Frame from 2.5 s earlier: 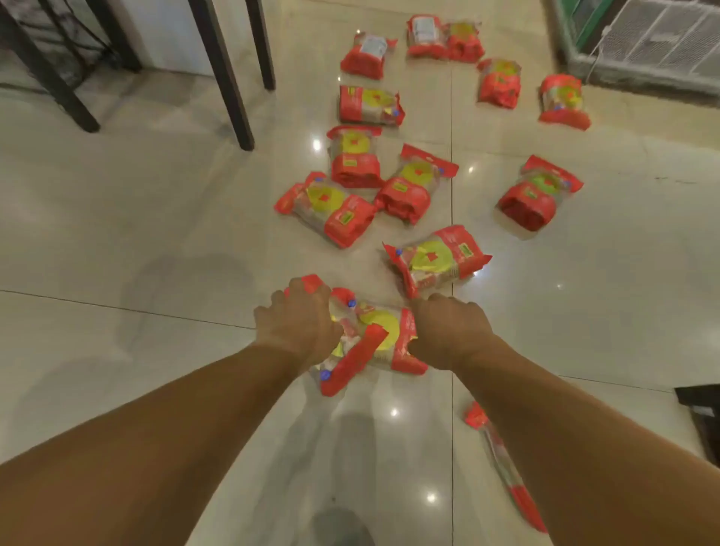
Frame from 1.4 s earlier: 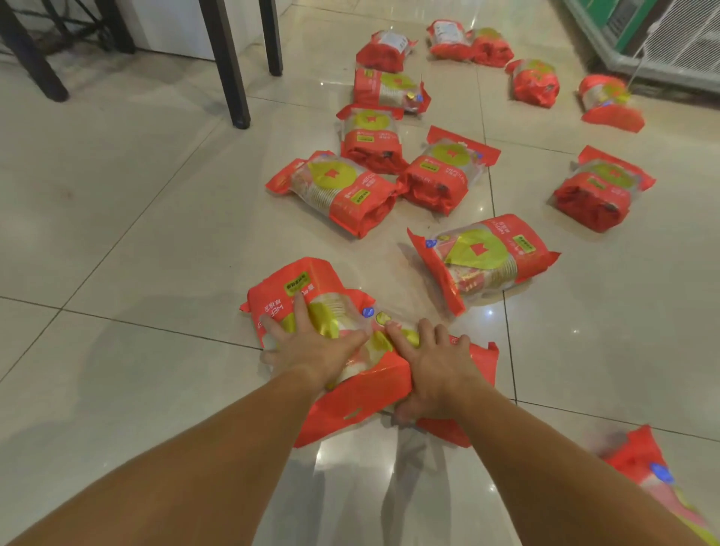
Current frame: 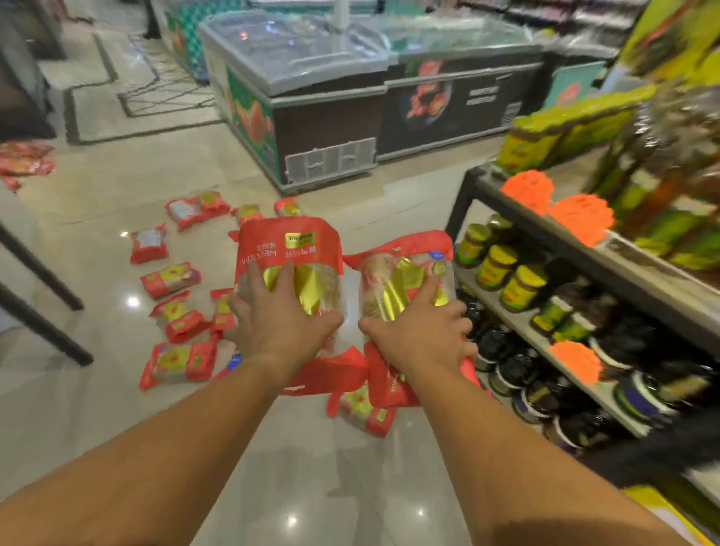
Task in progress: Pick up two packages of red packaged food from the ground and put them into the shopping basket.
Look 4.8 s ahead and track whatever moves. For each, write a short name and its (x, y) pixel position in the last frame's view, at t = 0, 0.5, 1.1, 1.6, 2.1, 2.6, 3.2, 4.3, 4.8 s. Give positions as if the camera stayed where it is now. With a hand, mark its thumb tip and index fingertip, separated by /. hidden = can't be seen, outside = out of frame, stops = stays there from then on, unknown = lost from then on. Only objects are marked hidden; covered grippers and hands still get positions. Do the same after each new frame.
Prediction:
red and yellow food package: (292, 304) (709, 439) outside outside outside outside outside hidden hidden
red and yellow food package: (412, 315) outside outside outside outside outside outside hidden hidden
left hand: (349, 314)/(300, 256) outside/(719, 383) outside outside outside outside outside (282, 235)/(269, 214) (290, 326)/(284, 309)
right hand: (371, 319)/(453, 274) outside outside outside outside outside outside (315, 245)/(326, 228) (336, 360)/(344, 343)

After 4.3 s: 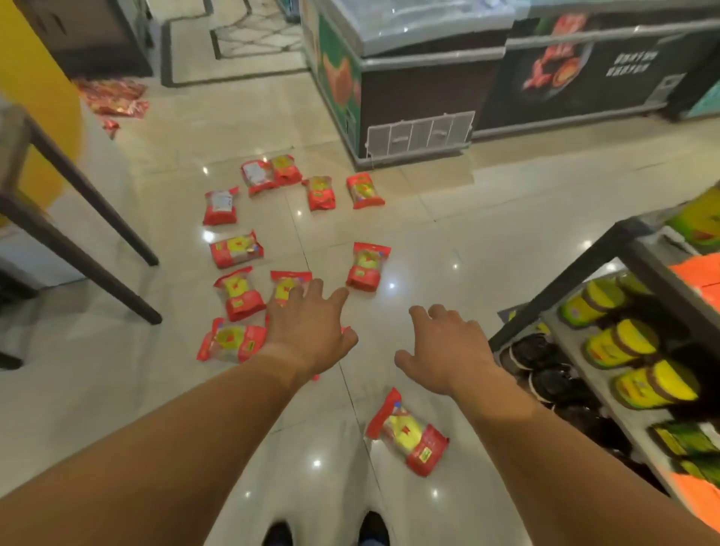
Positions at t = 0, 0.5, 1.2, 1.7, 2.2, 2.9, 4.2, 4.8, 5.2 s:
red and yellow food package: (324, 356) (324, 356) (319, 348) (323, 349) (333, 358) (376, 385) outside outside outside
red and yellow food package: (408, 433) (408, 433) (407, 441) (393, 418) (388, 392) (449, 421) outside outside outside
left hand: (355, 321)/(342, 281) (343, 349)/(339, 326) (339, 359)/(335, 331) (336, 360)/(330, 328) (350, 369)/(347, 339) (404, 399)/(396, 350) outside outside outside
right hand: (395, 345)/(412, 311) (386, 398)/(397, 378) (381, 432)/(390, 397) (370, 419)/(387, 383) (369, 384)/(388, 364) (431, 405)/(473, 385) outside outside outside

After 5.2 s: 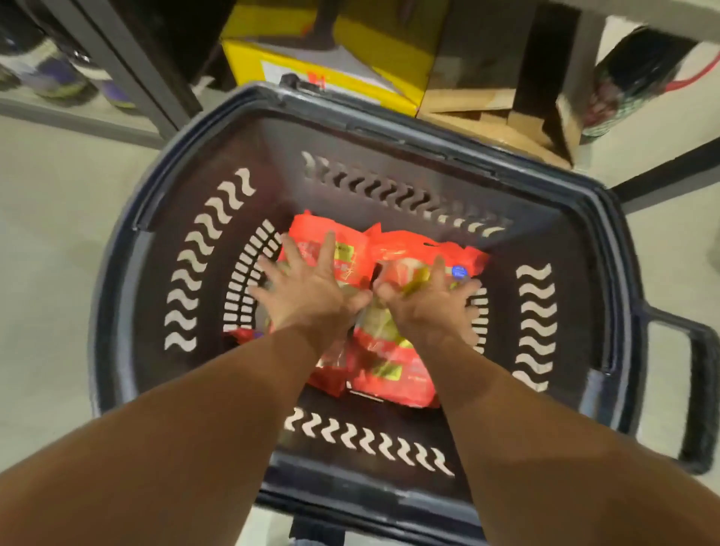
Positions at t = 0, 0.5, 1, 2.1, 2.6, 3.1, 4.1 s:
red and yellow food package: (317, 302) (273, 310) stops
red and yellow food package: (412, 315) (380, 357) stops
left hand: (368, 287)/(325, 227) (55, 271)/outside unknown
right hand: (377, 284)/(440, 258) (231, 273)/(303, 219) unknown

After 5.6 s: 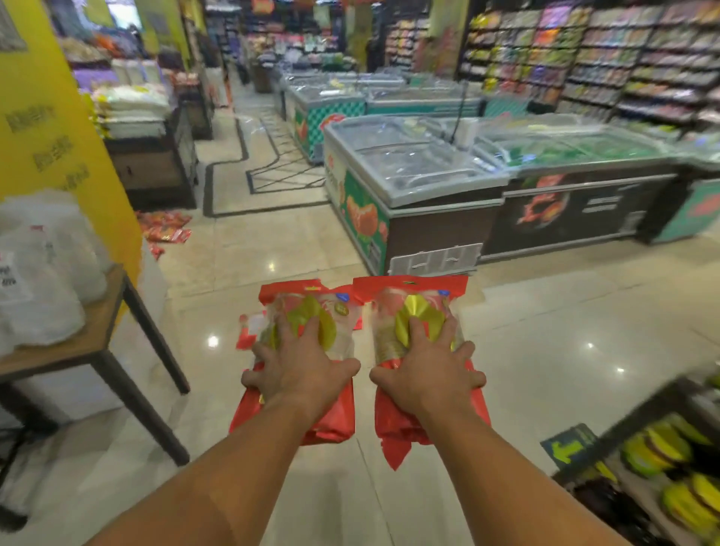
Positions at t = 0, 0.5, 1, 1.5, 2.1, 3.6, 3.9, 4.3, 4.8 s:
red and yellow food package: (302, 360) outside hidden hidden hidden hidden hidden hidden hidden
left hand: (357, 362)/(319, 313) outside unknown
right hand: (373, 368)/(414, 315) outside unknown

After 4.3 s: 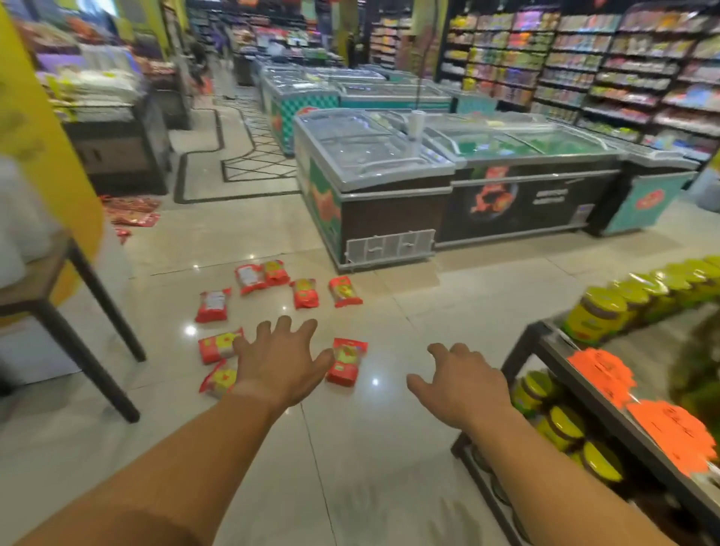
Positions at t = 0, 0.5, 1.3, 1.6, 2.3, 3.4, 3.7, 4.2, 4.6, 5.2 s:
red and yellow food package: (221, 379) (221, 379) (221, 379) (221, 379) (234, 380) (285, 357) (281, 325) (280, 250) (303, 237) outside
red and yellow food package: (347, 361) (347, 361) (347, 361) (347, 361) (342, 358) (317, 354) (319, 320) (331, 251) (371, 254) outside
left hand: (326, 340)/(309, 313) (250, 276)/(237, 266) (257, 333)/(248, 326) (250, 361)/(238, 354) (254, 368)/(231, 368) (300, 359)/(288, 345) (299, 327)/(284, 312) (308, 259)/(290, 234) (345, 256)/(329, 218) outside
right hand: (400, 362)/(420, 336) (307, 278)/(314, 271) (289, 329)/(295, 324) (309, 352)/(317, 346) (325, 360)/(340, 346) (304, 361)/(313, 345) (304, 328)/(314, 310) (310, 262)/(330, 241) (345, 260)/(383, 232) outside

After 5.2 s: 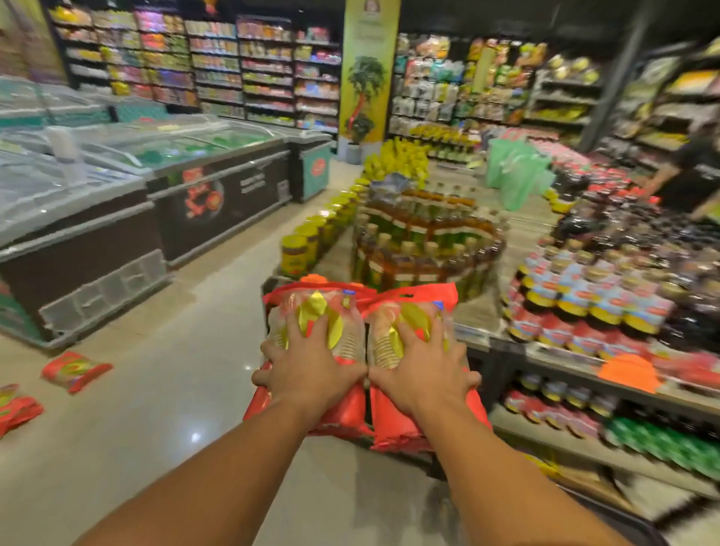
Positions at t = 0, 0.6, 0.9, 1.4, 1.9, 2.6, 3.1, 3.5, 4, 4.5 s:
red and yellow food package: (315, 358) (572, 434) (620, 471) outside outside (569, 542) hidden hidden hidden hidden
red and yellow food package: (419, 366) (699, 479) outside outside outside outside hidden hidden hidden hidden
left hand: (387, 368)/(342, 311) (643, 467)/(589, 401) (684, 504)/(629, 440) outside/(596, 517) outside/(573, 525) (548, 494)/(530, 469) (401, 416)/(382, 401) (162, 363)/(132, 343) outside outside
right hand: (375, 370)/(413, 320) (628, 466)/(666, 435) (670, 497)/(708, 478) outside outside (553, 500)/(556, 480) (411, 431)/(419, 416) (167, 382)/(192, 356) outside outside

